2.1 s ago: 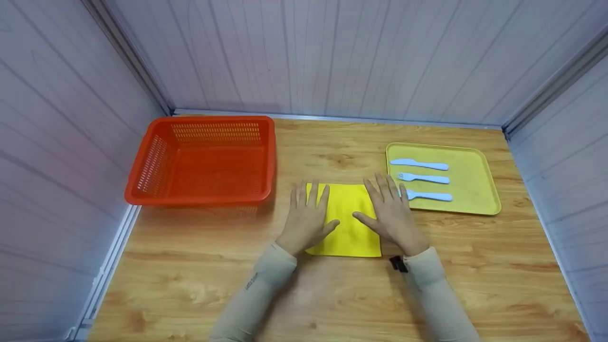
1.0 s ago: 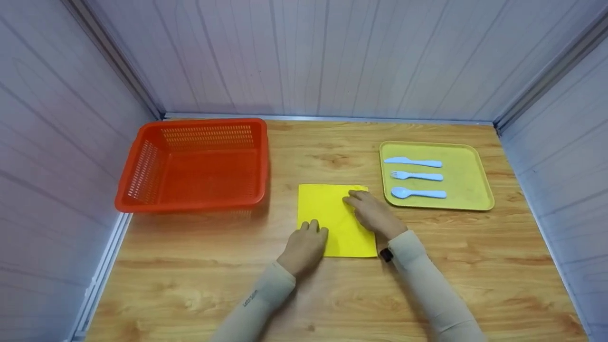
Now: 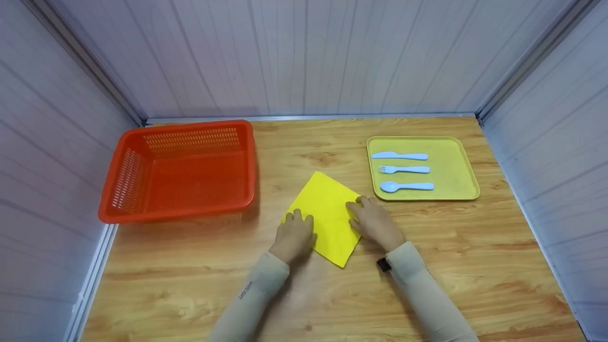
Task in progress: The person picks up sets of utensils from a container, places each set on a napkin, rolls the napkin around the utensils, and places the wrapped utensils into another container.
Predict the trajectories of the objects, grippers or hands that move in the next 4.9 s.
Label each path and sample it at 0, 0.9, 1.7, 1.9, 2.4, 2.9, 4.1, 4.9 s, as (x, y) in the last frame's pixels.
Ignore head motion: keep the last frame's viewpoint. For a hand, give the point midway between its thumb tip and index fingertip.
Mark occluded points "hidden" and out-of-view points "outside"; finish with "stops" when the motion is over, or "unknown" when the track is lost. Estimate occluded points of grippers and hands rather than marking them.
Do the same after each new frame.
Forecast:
white plastic spoon: (408, 186) (408, 186) (408, 186) (408, 186) (408, 186) (405, 186) (395, 176) (341, 175)
left hand: (308, 229) (305, 217) (305, 218) (308, 214) (353, 205) (376, 200) (343, 196) (296, 211)
right hand: (346, 210) (344, 207) (345, 205) (346, 202) (383, 184) (400, 185) (389, 176) (336, 171)

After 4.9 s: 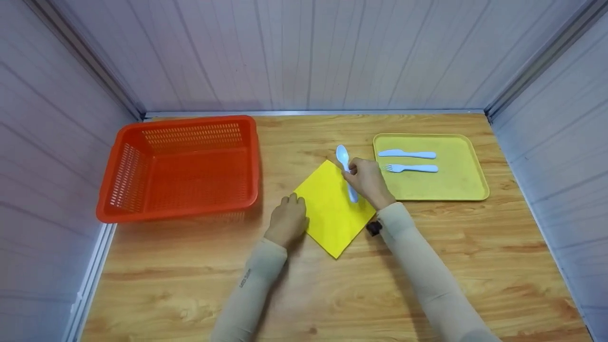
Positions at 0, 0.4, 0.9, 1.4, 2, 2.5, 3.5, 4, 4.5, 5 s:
white plastic spoon: (348, 174) (329, 180) (321, 183) stops
white plastic fork: (412, 168) (412, 168) (412, 168) (412, 168) (412, 168) (412, 168) (411, 168) (411, 168) (393, 164) (365, 172)
left hand: (300, 210) (300, 211) (300, 210) (299, 211) (308, 199) (357, 199) (383, 204) (381, 203) (345, 195) (313, 206)
right hand: (342, 169) (325, 175) (318, 181) (317, 181) (326, 173) (370, 164) (403, 167) (402, 164) (386, 161) (359, 167)

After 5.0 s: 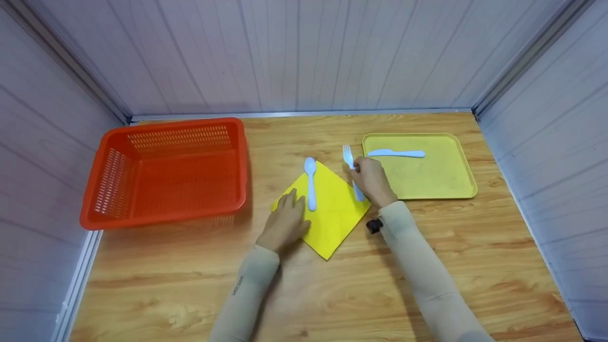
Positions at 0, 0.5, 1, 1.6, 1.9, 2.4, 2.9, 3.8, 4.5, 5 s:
white plastic fork: (353, 173) (327, 182) (322, 183) stops
white plastic knife: (396, 153) (396, 153) (396, 153) (396, 153) (396, 153) (396, 153) (396, 153) (395, 153) (355, 169) (335, 183)
left hand: (303, 207) (299, 214) (300, 214) (299, 213) (299, 212) (334, 204) (370, 206) (372, 204) (332, 203) (306, 211)
right hand: (348, 168) (324, 178) (319, 176) (317, 176) (320, 175) (351, 163) (391, 153) (397, 153) (355, 174) (333, 183)

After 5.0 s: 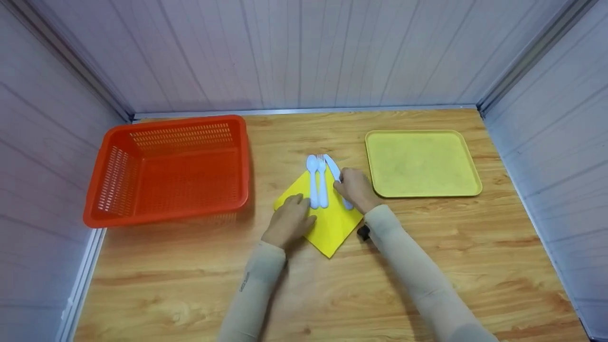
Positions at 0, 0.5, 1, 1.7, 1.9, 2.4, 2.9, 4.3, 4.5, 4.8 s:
yellow napkin: (323, 205) (323, 205) (323, 205) (323, 205) (323, 205) (323, 205) (324, 206) (322, 194) stops
left hand: (308, 209) (305, 210) (305, 211) (306, 215) (305, 220) (299, 229) (300, 228) (294, 199) (291, 198) (288, 198)
right hand: (336, 181) (330, 180) (328, 181) (331, 183) (334, 194) (343, 221) (343, 222) (346, 203) stops

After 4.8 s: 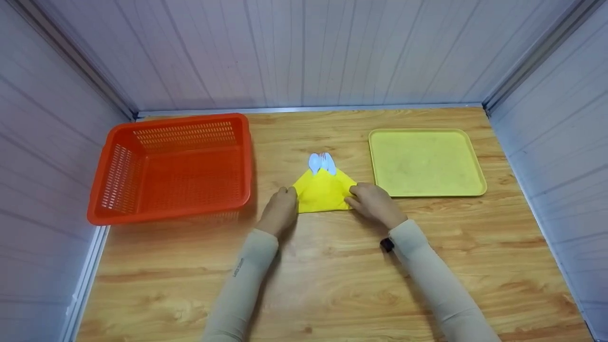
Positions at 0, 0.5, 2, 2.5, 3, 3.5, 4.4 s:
right hand: (348, 199) (345, 196) (334, 194) (337, 191) (342, 186) (345, 191) (347, 196)

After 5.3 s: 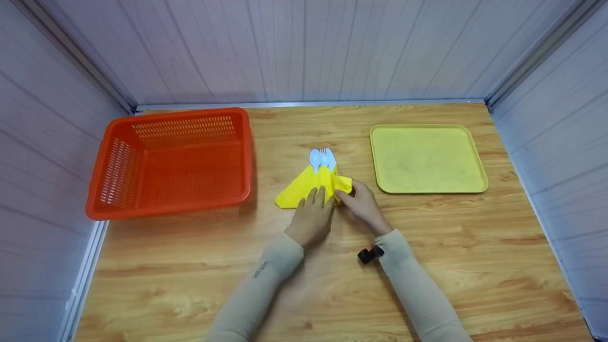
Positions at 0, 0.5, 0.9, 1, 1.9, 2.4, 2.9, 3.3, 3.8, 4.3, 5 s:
left hand: (329, 203) (328, 206) (325, 204) (324, 205) (314, 206) (316, 209) (314, 212) (313, 211) (313, 210) (313, 209) (286, 191)
right hand: (334, 183) (328, 186) (326, 191) (325, 190) (320, 196) (321, 198) (314, 199) stops

